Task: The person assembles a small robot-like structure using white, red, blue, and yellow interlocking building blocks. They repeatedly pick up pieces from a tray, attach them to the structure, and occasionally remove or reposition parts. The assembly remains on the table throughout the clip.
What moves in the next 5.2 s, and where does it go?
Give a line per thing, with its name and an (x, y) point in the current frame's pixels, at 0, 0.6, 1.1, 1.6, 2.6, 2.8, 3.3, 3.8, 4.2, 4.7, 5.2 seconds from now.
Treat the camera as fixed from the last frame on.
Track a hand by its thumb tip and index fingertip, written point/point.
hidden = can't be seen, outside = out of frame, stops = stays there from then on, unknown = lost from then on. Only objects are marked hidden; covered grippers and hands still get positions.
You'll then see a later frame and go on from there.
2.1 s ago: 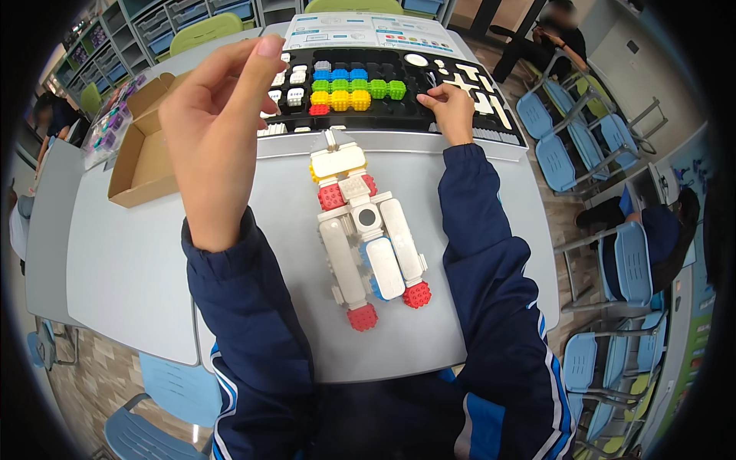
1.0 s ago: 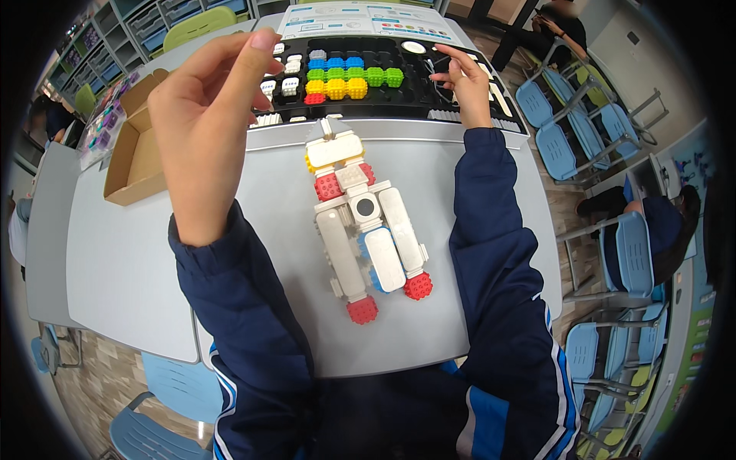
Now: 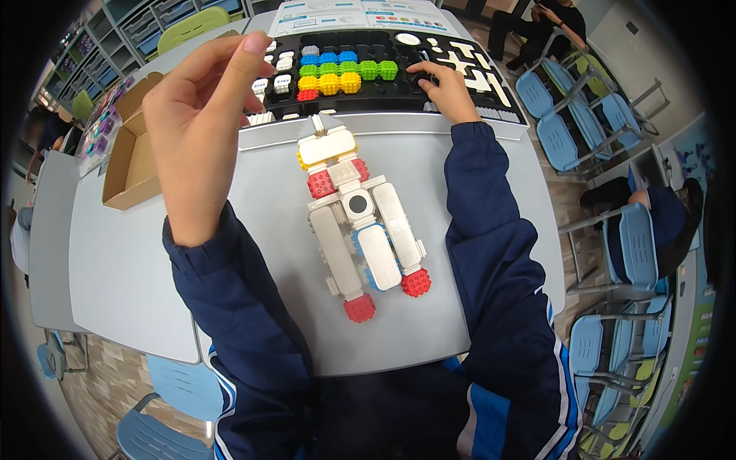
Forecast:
white block robot model: (355, 213) (355, 213) (355, 213) (355, 213) (355, 213) (355, 213) (355, 213) (352, 208) (349, 205) (346, 200) (359, 201)
red studded block: (415, 282) (415, 282) (415, 282) (415, 282) (415, 282) (415, 282) (415, 282) (412, 281) (417, 285) (433, 237) (441, 237)
red studded block: (359, 307) (359, 307) (359, 307) (359, 307) (359, 307) (359, 307) (359, 307) (363, 306) (355, 303) (348, 294) (376, 293)
small white square connector: (354, 294) (354, 294) (354, 294) (354, 294) (354, 294) (354, 294) (354, 294) (350, 291) (347, 288) (344, 285) (369, 282)
white oblong cover plate: (379, 256) (379, 256) (379, 256) (379, 256) (379, 256) (379, 256) (379, 256) (376, 252) (370, 251) (367, 245) (394, 237)
thin gray cable: (424, 61) (427, 65) (428, 68) (426, 62) (433, 76) (433, 76) (433, 76) (433, 76) (433, 76) (433, 76) hidden
left hand: (257, 42)/(264, 43) (275, 47)/(275, 46) (291, 54)/(288, 61) (296, 60)/(290, 68) (301, 67)/(294, 74) (308, 75)/(301, 71) (369, 310)/(343, 258) (376, 300)/(368, 242) (364, 296)/(360, 234) (360, 293)/(299, 214) (362, 272)/(307, 216)
right hand: (423, 82)/(413, 71) (422, 80)/(423, 78) (413, 79)/(419, 74) (418, 78)/(422, 74) (455, 33)/(455, 21) (462, 36)/(466, 21) (408, 300)/(431, 242) (401, 288)/(412, 253) (406, 292)/(411, 254) (424, 251)/(446, 197) (365, 320)/(394, 283)

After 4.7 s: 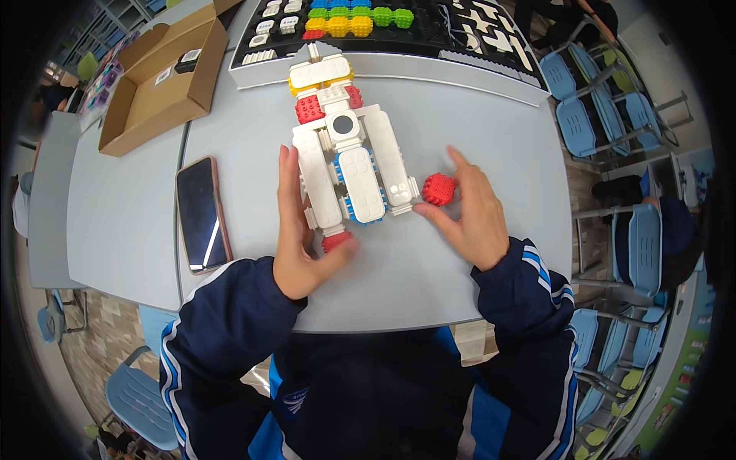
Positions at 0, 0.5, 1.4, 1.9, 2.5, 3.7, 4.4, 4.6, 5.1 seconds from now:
white block robot model: (343, 136) (357, 138) (367, 144) (349, 146) (340, 140) (347, 148) (343, 143) (343, 143) (344, 151)
red studded block: (438, 189) (447, 190) (447, 190) (447, 190) (447, 189) (453, 176) stops
red studded block: (337, 242) (370, 245) (391, 263) (483, 153) (460, 149) stops
small white square connector: (401, 209) hidden hidden (414, 211) (412, 213) (419, 208) (416, 204) (418, 203) (423, 202)
small white square connector: (333, 230) (362, 230) (357, 235) (348, 240) (340, 242) (357, 247) (354, 244) (358, 244) (366, 247)
white oblong cover plate: (361, 184) (393, 178) (393, 191) (373, 191) (362, 186) (381, 189) (374, 184) (376, 184) (382, 191)
left hand: (351, 241)/(291, 149) (354, 217)/(300, 154) (351, 219)/(314, 153) (334, 225)/(319, 164) (323, 222)/(315, 164) (343, 230)/(330, 168) (339, 227)/(323, 163) (342, 229)/(323, 164) (349, 235)/(327, 167)
right hand: (427, 204)/(456, 147) (355, 274)/(391, 236) (389, 280)/(396, 244) (475, 168)/(484, 138) (451, 196)/(461, 174) (405, 221)/(432, 223) (405, 219)/(427, 215) (405, 217)/(425, 212) (407, 214)/(418, 206)

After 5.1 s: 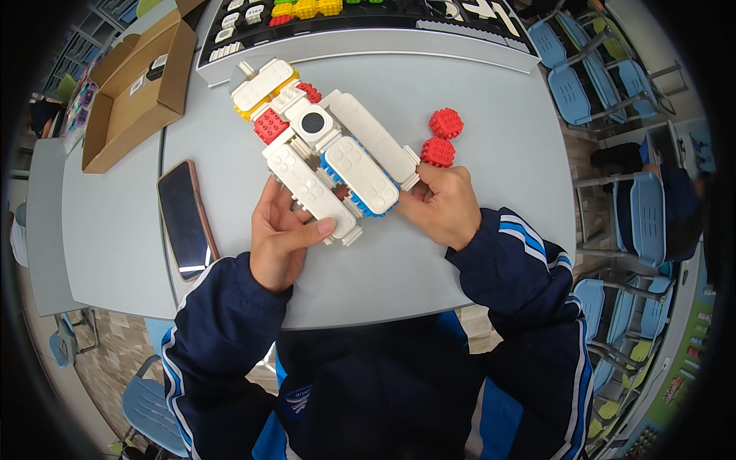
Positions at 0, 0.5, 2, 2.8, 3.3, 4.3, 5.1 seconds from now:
white block robot model: (319, 137) (319, 137) (318, 137) (302, 128) (296, 129) (290, 143) (301, 138)
small white square connector: (352, 236) (355, 235) (354, 236) (342, 227) (348, 224) (361, 221) (465, 158)
white oblong cover plate: (362, 175) (364, 174) (362, 174) (342, 163) (341, 159) (342, 163) (354, 168)
left hand: (332, 225)/(305, 155) (335, 225)/(307, 155) (333, 225)/(306, 156) (312, 215)/(296, 152) (315, 214)/(299, 151) (321, 219)/(295, 154) (316, 219)/(281, 156)
right hand: (395, 196)/(406, 186) (397, 193)/(408, 186) (394, 195)/(404, 185) (416, 180)/(418, 168) (352, 251)/(366, 214) (356, 228)/(365, 216) (451, 166)/(437, 137)

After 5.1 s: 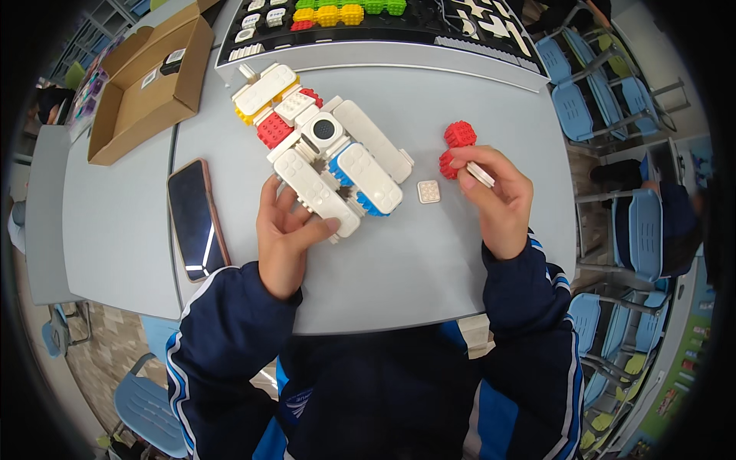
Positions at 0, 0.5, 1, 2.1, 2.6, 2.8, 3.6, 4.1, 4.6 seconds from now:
white block robot model: (321, 145) (321, 148) (321, 147) (306, 148) stops
small white square connector: (428, 191) (428, 191) (431, 198) (446, 207) (422, 184) (415, 189) (279, 34) (274, 44) (267, 49)
small white square connector: (480, 175) (463, 186) (432, 193) (462, 207) (439, 183) (386, 122) (286, 32) (280, 41) hidden
left hand: (332, 226)/(299, 161) (335, 226)/(274, 163) (335, 225)/(270, 159) (347, 273)/(311, 192) (460, 211)/(464, 167) (450, 209)/(458, 159) unknown
right hand: (466, 182)/(454, 154) (443, 208)/(437, 175) (421, 216)/(427, 185) (441, 227)/(451, 187) (429, 225)/(437, 171) (443, 213)/(434, 175) (278, 46)/(277, 28) (274, 52)/(275, 38) (276, 43)/(270, 45)

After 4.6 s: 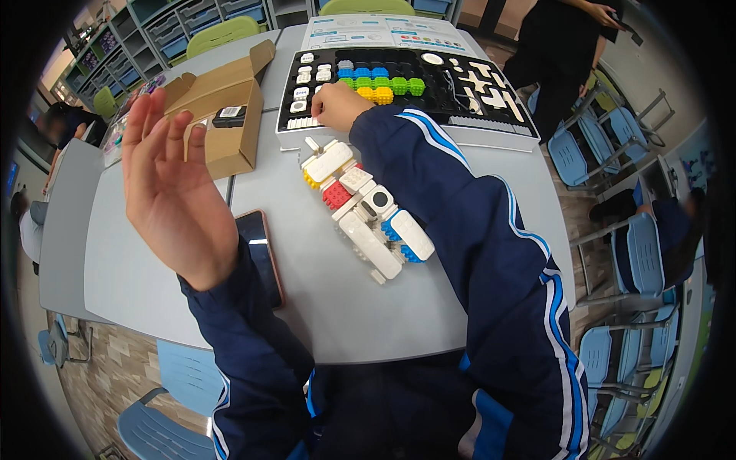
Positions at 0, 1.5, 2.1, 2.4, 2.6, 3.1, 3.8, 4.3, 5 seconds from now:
left hand: (148, 132)/(145, 96) (161, 126)/(162, 96) (174, 121)/(176, 93) (177, 122)/(180, 90) (188, 119)/(190, 88) (192, 118)/(195, 88) (210, 113)/(216, 83) (216, 111)/(224, 85) (211, 108)/(219, 82)
right hand: (322, 116)/(316, 117) (357, 112)/(346, 105) (353, 111)/(354, 109) (355, 115)/(355, 114) (355, 119)/(354, 115) (332, 124)/(344, 116) (326, 115)/(340, 119) (322, 109)/(333, 118) (327, 115)/(347, 118)

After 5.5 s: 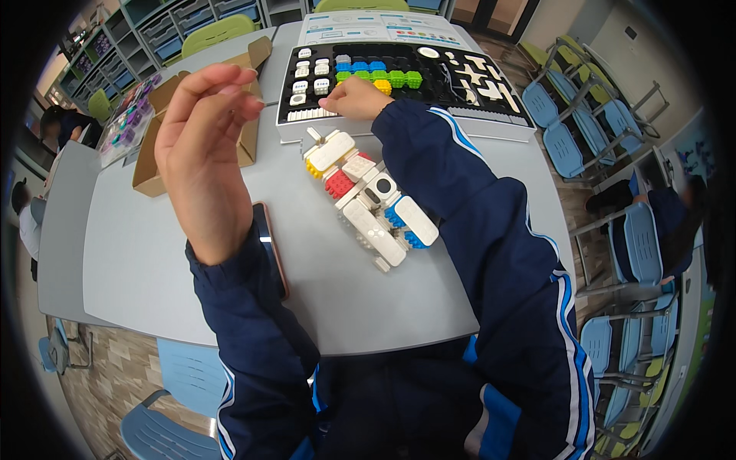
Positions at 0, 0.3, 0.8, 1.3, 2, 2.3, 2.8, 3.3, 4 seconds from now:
white oblong cover plate: (416, 221) (416, 221) (416, 221) (416, 221) (413, 220) (408, 219) (406, 217) (412, 211) (485, 151)
right hand: (317, 108)/(333, 109) (321, 108)/(329, 107) (339, 94)/(339, 92) (470, 177)/(461, 170) (404, 236)/(421, 220) (403, 241)/(422, 228) (399, 238)/(421, 217) (409, 230)/(424, 231) (489, 159)/(493, 146)

